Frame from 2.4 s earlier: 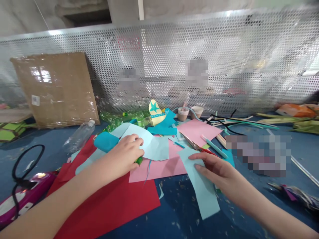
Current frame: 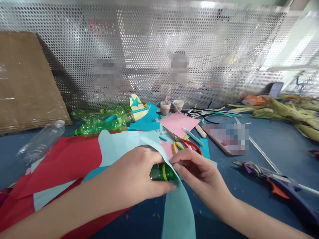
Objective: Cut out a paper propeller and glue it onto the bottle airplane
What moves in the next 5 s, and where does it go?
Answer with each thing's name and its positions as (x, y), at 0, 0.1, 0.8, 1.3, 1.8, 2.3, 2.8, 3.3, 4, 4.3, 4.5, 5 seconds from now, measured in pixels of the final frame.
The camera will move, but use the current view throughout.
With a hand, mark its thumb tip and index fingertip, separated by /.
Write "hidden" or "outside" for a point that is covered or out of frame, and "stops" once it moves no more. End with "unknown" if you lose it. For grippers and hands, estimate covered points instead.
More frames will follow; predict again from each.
light blue paper strip: (176, 183) (177, 183) (167, 174) (177, 162) (173, 149) (174, 157) (172, 157) (171, 156) (171, 157) (171, 157) (172, 160) (170, 155)
bottle airplane wrapped in blue paper: (132, 174) (131, 173) (146, 171) (148, 148) (146, 146) (146, 143) (145, 140) (144, 140) (144, 139) (144, 140) (143, 140) (141, 139)
left hand: (172, 183)/(164, 178) (173, 181)/(165, 176) (158, 186)/(168, 149) (163, 161)/(176, 162) (167, 157)/(170, 149) (173, 159)/(173, 168) (166, 153)/(165, 170) (165, 159)/(168, 171) (166, 164)/(168, 171) (167, 158)/(169, 170) (167, 164)/(169, 170) (173, 166)/(169, 170)
right hand: (174, 165)/(172, 166) (174, 168)/(170, 166) (166, 186)/(165, 170) (181, 178)/(177, 168) (181, 164)/(176, 157) (177, 171)/(176, 161) (175, 169)/(172, 161) (176, 170)/(172, 165) (174, 170)/(171, 165) (173, 170)/(173, 166) (174, 172)/(172, 161) (178, 170)/(171, 158)

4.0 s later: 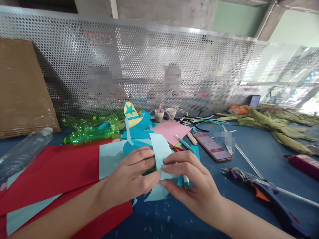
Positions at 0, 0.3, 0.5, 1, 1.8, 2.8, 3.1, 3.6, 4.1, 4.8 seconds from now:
light blue paper strip: (162, 166) (163, 166) (163, 170) (161, 164) (159, 166) (157, 164) (157, 166) (156, 165) (156, 166) (157, 156)
right hand: (165, 179)/(162, 174) (165, 179)/(164, 175) (165, 181)/(163, 171) (168, 179)/(162, 167) (166, 173)/(162, 163) (169, 167)/(162, 166) (167, 167)/(162, 165) (167, 165)/(161, 165) (166, 164)/(163, 166) (164, 167)/(162, 165)

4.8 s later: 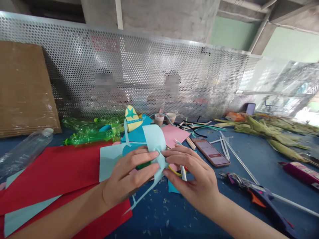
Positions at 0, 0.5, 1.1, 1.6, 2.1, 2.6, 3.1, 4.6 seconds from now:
light blue paper strip: (159, 158) (158, 161) (162, 161) (177, 152) (175, 147) (151, 116) (141, 122) (144, 125)
bottle airplane wrapped in blue paper: (136, 153) (135, 155) (135, 153) (139, 147) (141, 144) (138, 172) (136, 171) (133, 174)
left hand: (150, 169)/(156, 169) (154, 172)/(158, 170) (152, 172)/(162, 170) (155, 156)/(160, 145) (156, 151)/(160, 139) (153, 136)/(138, 112) (150, 135)/(144, 115) (135, 125)/(139, 125)
right hand: (165, 169)/(164, 166) (166, 172)/(160, 158) (163, 175)/(162, 158) (177, 147)/(174, 149) (180, 146)/(180, 144) (158, 110)/(152, 114) (155, 128)/(141, 127) (151, 131)/(149, 129)

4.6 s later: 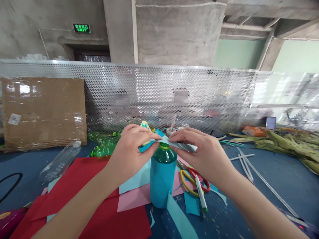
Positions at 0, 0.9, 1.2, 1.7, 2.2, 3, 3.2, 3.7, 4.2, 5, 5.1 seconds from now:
light blue paper strip: (165, 141) (166, 144) (166, 144) (165, 149) (167, 156) (169, 154) (170, 152) (165, 159) (165, 159) (168, 160) (169, 160)
left hand: (158, 141)/(161, 141) (167, 149)/(167, 142) (166, 148)/(164, 143) (159, 149)/(159, 147) (163, 145)/(162, 150) (164, 147)/(164, 147) (163, 149)/(164, 149) (151, 153)/(165, 148) (153, 149)/(163, 150) (159, 150)/(167, 143) (159, 151)/(166, 147)
right hand: (171, 146)/(170, 144) (172, 145)/(169, 148) (169, 146)/(166, 147) (169, 145)/(163, 145) (168, 146)/(165, 147) (171, 148)/(170, 141) (171, 144)/(170, 143) (168, 153)/(166, 149) (168, 152)/(165, 147) (168, 145)/(168, 145) (168, 145)/(168, 145)

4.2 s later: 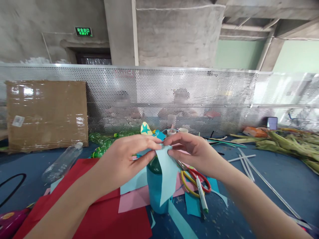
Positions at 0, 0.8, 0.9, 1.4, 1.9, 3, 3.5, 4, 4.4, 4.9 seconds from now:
light blue paper strip: (165, 159) (168, 160) (168, 161) (168, 158) (168, 161) (167, 162) (168, 161) (177, 139) (189, 140) (174, 176)
bottle airplane wrapped in blue paper: (159, 185) (159, 185) (159, 185) (159, 185) (159, 185) (159, 185) (159, 185) (166, 179) (144, 167) (120, 157)
left hand: (153, 149)/(163, 150) (159, 151)/(167, 144) (159, 151)/(166, 147) (164, 150)/(158, 155) (159, 150)/(163, 154) (155, 154)/(161, 158) (158, 150)/(160, 153) (173, 177)/(153, 131) (156, 158)/(148, 130) (124, 168)/(137, 146)
right hand: (168, 152)/(165, 148) (168, 146)/(168, 145) (168, 146)/(168, 145) (168, 145)/(167, 146) (168, 147)/(169, 146) (167, 152)/(169, 149) (165, 149)/(168, 147) (173, 146)/(170, 135) (185, 136)/(176, 140) (164, 171)/(165, 173)

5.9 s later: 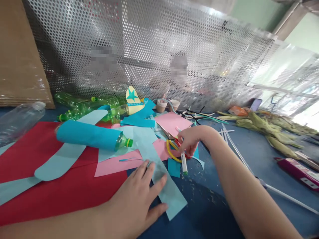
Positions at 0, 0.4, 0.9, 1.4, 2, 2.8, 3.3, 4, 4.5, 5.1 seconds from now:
light blue paper strip: (159, 173) (161, 176) (166, 188) stops
white marker with green end: (183, 159) (174, 145) (172, 164) (176, 162) (176, 163) (173, 164) (171, 166) (178, 167) (176, 161) (175, 161)
left hand: (168, 204)/(167, 177) (167, 216)/(172, 183) outside/(170, 187) (156, 214)/(173, 188) (159, 212)/(173, 187) (159, 215)/(174, 188) (158, 213)/(174, 187) (159, 215)/(173, 188) (160, 220)/(173, 189) (163, 234)/(173, 188)
right hand: (178, 153)/(182, 153) (175, 136)/(171, 139) (169, 157)/(165, 166) (169, 156)/(177, 166) (168, 158)/(178, 166) (165, 160)/(174, 168) (162, 164)/(172, 171) (168, 165)/(179, 173) (168, 156)/(177, 164) (167, 158)/(176, 166)

